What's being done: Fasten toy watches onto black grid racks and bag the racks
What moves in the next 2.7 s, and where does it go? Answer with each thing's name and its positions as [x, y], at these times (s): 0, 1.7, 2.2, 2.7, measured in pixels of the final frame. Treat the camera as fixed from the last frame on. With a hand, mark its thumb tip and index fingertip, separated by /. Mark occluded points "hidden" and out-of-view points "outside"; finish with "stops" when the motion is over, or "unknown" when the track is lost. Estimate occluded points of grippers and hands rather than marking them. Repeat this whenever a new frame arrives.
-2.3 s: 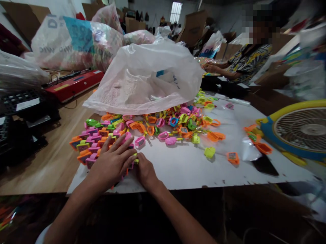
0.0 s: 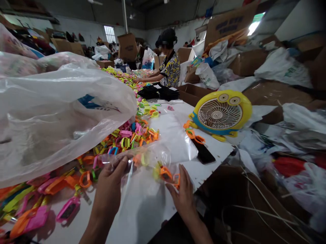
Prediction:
right hand: [169, 181]/[179, 165] outside outside unknown

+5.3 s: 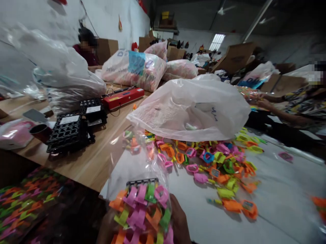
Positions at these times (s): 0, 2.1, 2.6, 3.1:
black grid rack filled with colorful toy watches: [141, 216] hidden [139, 188] outside
clear plastic bag: [139, 190] hidden [135, 221] hidden

